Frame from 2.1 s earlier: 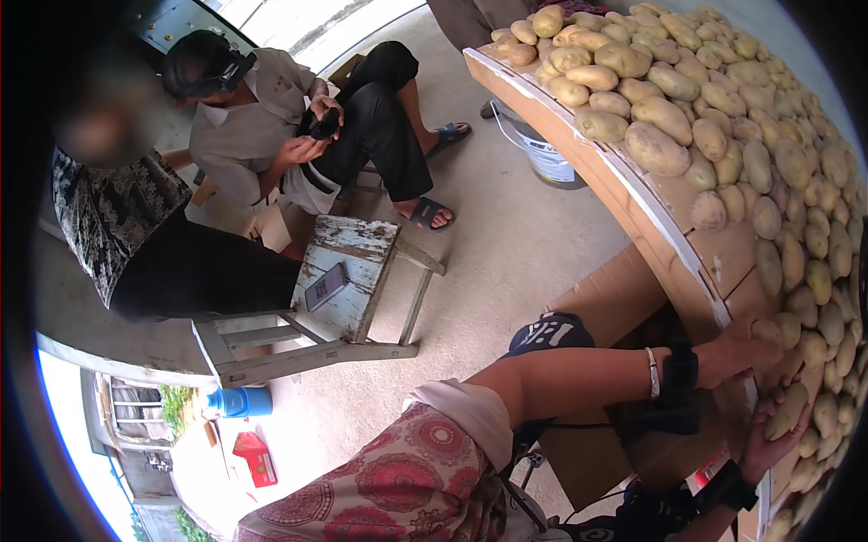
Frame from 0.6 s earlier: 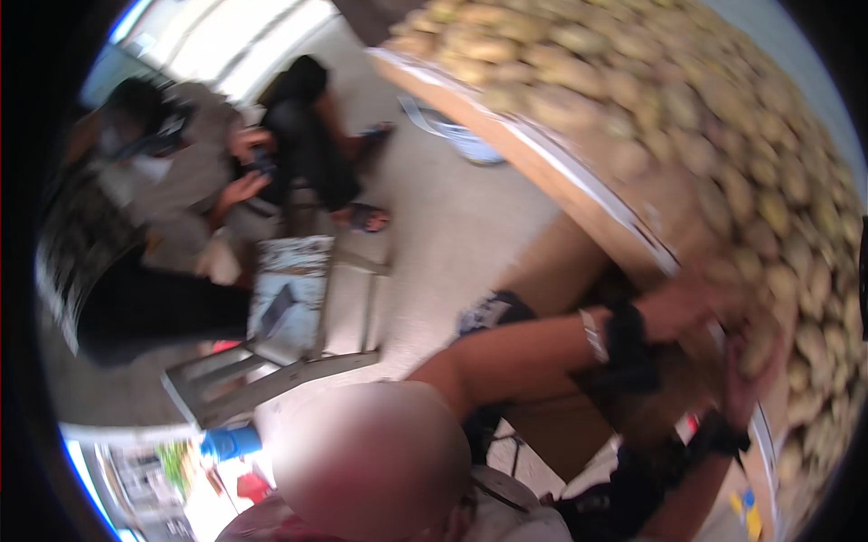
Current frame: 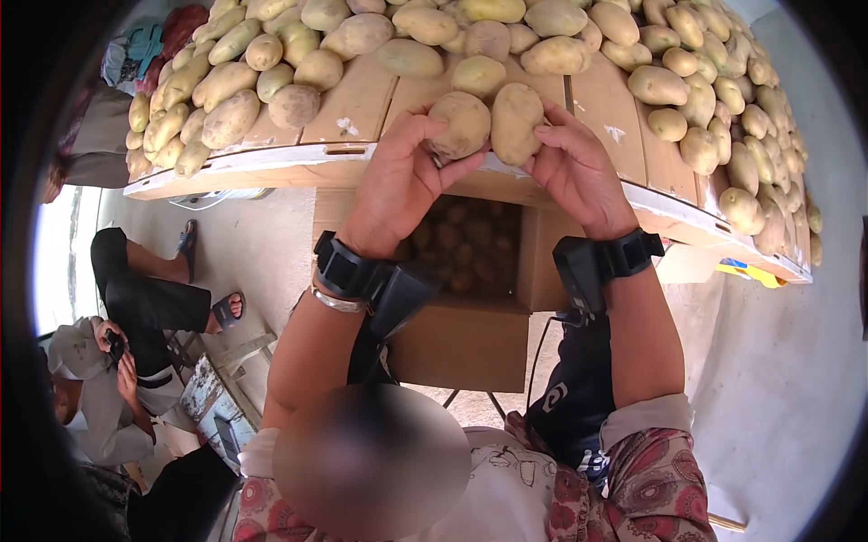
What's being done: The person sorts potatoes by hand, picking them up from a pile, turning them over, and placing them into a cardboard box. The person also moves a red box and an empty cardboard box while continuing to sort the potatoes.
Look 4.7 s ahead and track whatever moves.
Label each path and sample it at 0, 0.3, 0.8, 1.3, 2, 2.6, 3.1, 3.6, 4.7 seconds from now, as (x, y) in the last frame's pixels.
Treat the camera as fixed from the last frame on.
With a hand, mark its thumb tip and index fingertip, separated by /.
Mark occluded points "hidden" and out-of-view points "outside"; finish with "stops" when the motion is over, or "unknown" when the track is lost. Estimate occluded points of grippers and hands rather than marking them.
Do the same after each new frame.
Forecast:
round brownish potato: (458, 125) (476, 122) (449, 126) (444, 132) (443, 129) (446, 130) (447, 138) (448, 157) hidden
long pale yellow potato: (517, 123) (538, 118) (639, 106) (648, 111) (664, 106) (668, 109) (661, 120) (664, 120) (587, 141)
left hand: (437, 113)/(457, 103) (465, 117)/(477, 104) (432, 104)/(454, 103) (431, 106)/(450, 105) (430, 110)/(449, 107) (431, 110)/(453, 109) (435, 111)/(457, 112) (445, 102)/(469, 116) (436, 149)/(453, 126)
right hand: (545, 123)/(518, 95) (569, 105)/(533, 92) (662, 94)/(633, 81) (671, 97)/(639, 83) (688, 98)/(664, 81) (691, 97)/(656, 74) (671, 93)/(631, 78) (667, 96)/(628, 84) (590, 126)/(540, 125)

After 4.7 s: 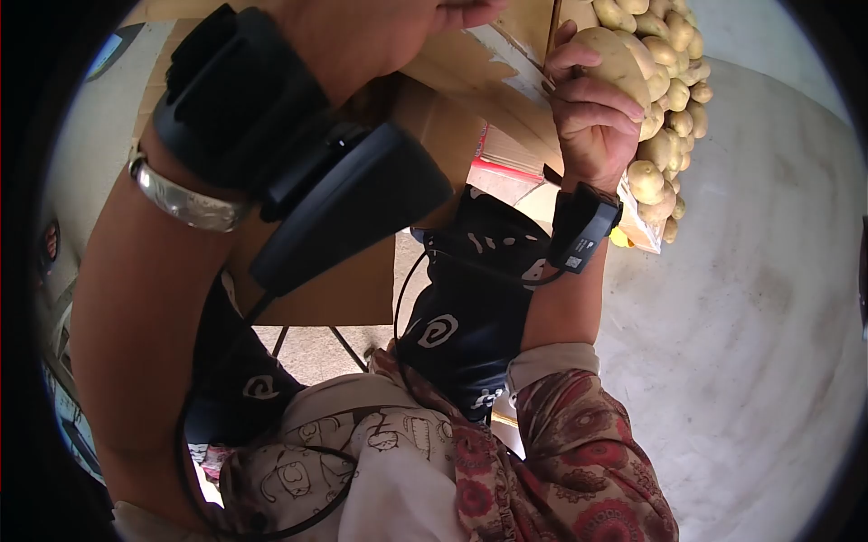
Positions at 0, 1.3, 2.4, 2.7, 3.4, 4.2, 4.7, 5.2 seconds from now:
long pale yellow potato: (612, 70) (605, 57) (592, 55) (588, 58) (599, 71) (596, 47) (586, 23) (573, 65)
right hand: (619, 59)/(572, 26) (633, 57)/(569, 12) (613, 45)/(582, 19) (612, 50)/(567, 17) (630, 62)/(601, 37) (639, 45)/(604, 9) (637, 37)/outside (620, 32)/(569, 8)

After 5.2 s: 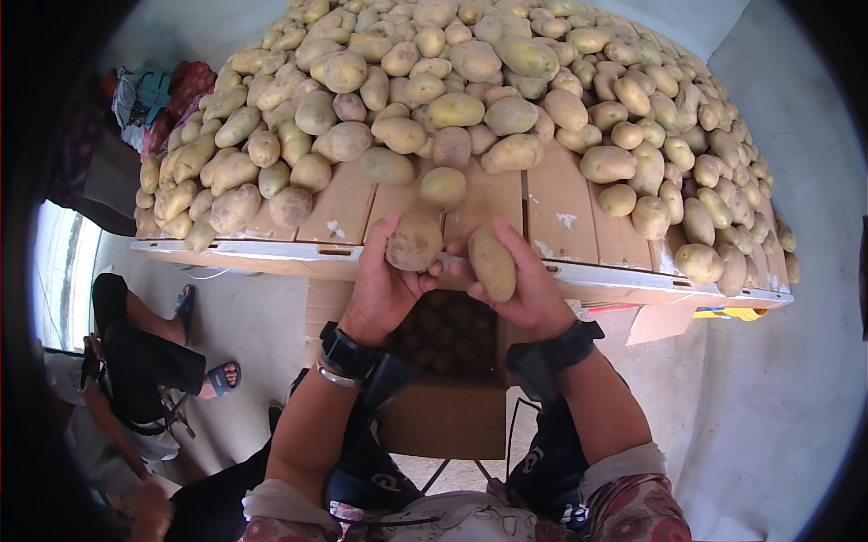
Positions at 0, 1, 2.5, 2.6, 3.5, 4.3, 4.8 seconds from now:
long pale yellow potato: (492, 264) (490, 216) (511, 243) (488, 250) hidden hidden hidden
left hand: (391, 213)/(427, 224) (398, 216)/(425, 221) (387, 216)/(409, 215) (389, 218)/(410, 217) (391, 219)/(403, 211) (394, 219)/(403, 219) (395, 223)/(402, 211)
right hand: (508, 214)/(472, 228) (523, 209)/(498, 193) (542, 204)/(489, 208) (512, 218)/(472, 214) (492, 251)/(477, 240) (494, 240)/(483, 234) (500, 236)/(482, 230)

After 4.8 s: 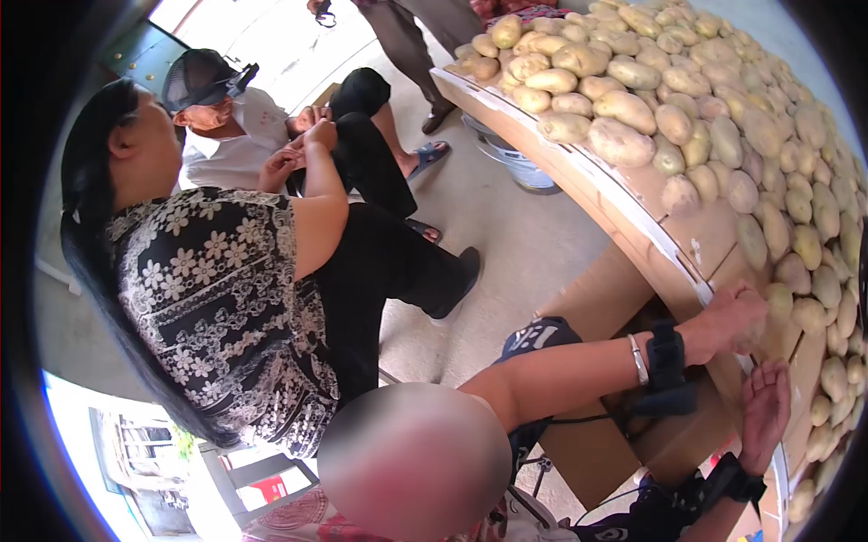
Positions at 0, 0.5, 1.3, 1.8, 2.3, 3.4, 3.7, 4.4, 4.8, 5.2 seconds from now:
round brownish potato: (756, 335) (764, 338) (818, 349) (805, 339) (795, 351) (791, 384) (789, 394) (797, 373) (791, 362) (783, 375)
oval green-tinged yellow potato: (777, 301) (777, 301) (777, 301) (755, 310) (739, 324) (740, 309) (732, 295) (751, 318) (761, 327) (737, 344)
left hand: (762, 309)/(762, 300) (761, 276)/(781, 311) (739, 249)/(758, 268) (766, 291)/(767, 284) (743, 348)/(768, 306) (761, 297)/(767, 305) (760, 271)/(775, 305) (771, 291)/(784, 300) (780, 311)/(789, 306) (772, 321)/(772, 338)
right hand: (785, 378)/(779, 362) (807, 374)/(791, 345) (828, 357)/(817, 326) (818, 345)/(802, 316) (800, 359)/(795, 327) (819, 375)/(803, 346) (818, 376)/(803, 367) (821, 380)/(813, 354) (804, 376)/(802, 338) (803, 371)/(787, 344)

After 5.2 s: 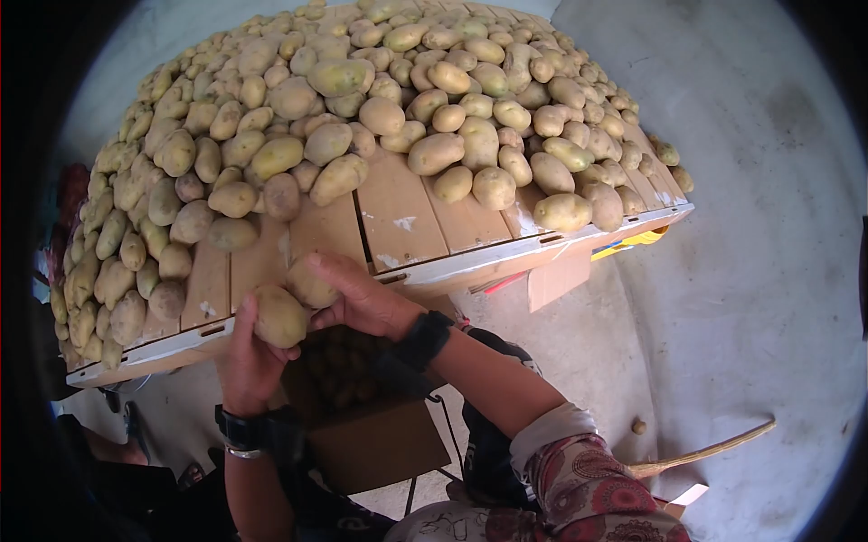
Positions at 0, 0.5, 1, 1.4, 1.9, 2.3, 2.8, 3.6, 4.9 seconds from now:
round brownish potato: (313, 279) (309, 264) (325, 272) (315, 259) (345, 251) (342, 253) (316, 240) (309, 264) (316, 281)
oval green-tinged yellow potato: (278, 316) (264, 299) (268, 311) (227, 289) (228, 301) (232, 305) (237, 286) (225, 299) (228, 300)
left hand: (239, 294)/(272, 283) (232, 284)/(264, 272) (234, 295)/(263, 281) (190, 295)/(217, 268) (206, 293)/(243, 277) (202, 289)/(236, 275) (216, 292)/(237, 265) (197, 289)/(231, 269) (196, 292)/(229, 270)
right hand: (315, 254)/(292, 260) (327, 240)/(296, 236) (333, 231)/(303, 244) (349, 222)/(312, 224) (359, 216)/(318, 231) (370, 208)/(329, 218) (350, 220)/(315, 214) (344, 231)/(304, 228) (349, 220)/(296, 245)

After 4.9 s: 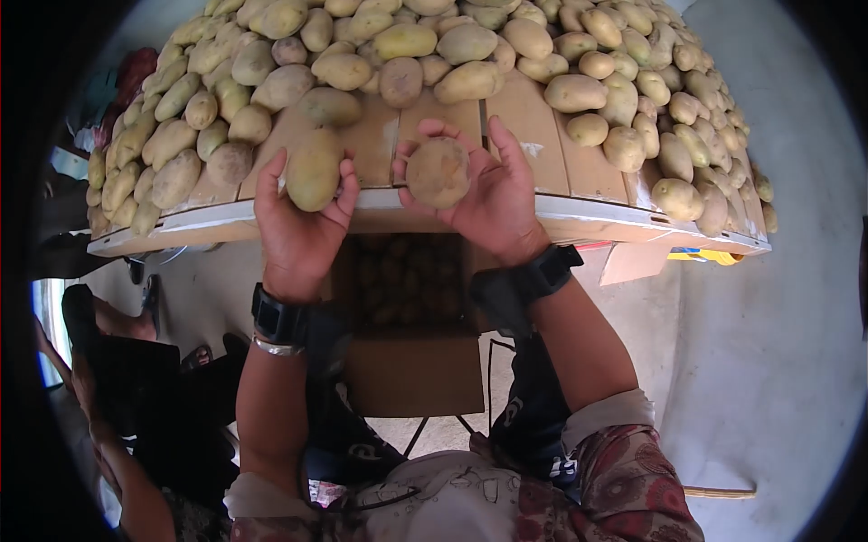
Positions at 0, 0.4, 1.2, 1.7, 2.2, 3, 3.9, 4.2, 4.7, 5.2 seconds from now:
round brownish potato: (438, 172) (426, 155) (433, 153) (473, 174) (450, 204) hidden hidden hidden hidden hidden
oval green-tinged yellow potato: (313, 169) (320, 169) (320, 168) (326, 167) (317, 169) (338, 171) (406, 179) (414, 182) (410, 180) (434, 166)
left hand: (277, 150)/(326, 136) (271, 152)/(326, 137) (273, 151)/(324, 135) (279, 152)/(330, 133) (271, 152)/(324, 130) (269, 151)/(331, 132) (249, 148)/(330, 113) (267, 151)/(333, 133) (323, 178)/(326, 152) (335, 170)/(341, 158)
right hand: (501, 118)/(426, 126) (469, 135)/(421, 119) (488, 114)/(426, 120) (497, 120)/(460, 137) (476, 133)/(440, 162) (495, 124)/(461, 144) (466, 129)/(396, 158) (473, 125)/(407, 149) (425, 175)/(404, 152) (459, 127)/(416, 150)

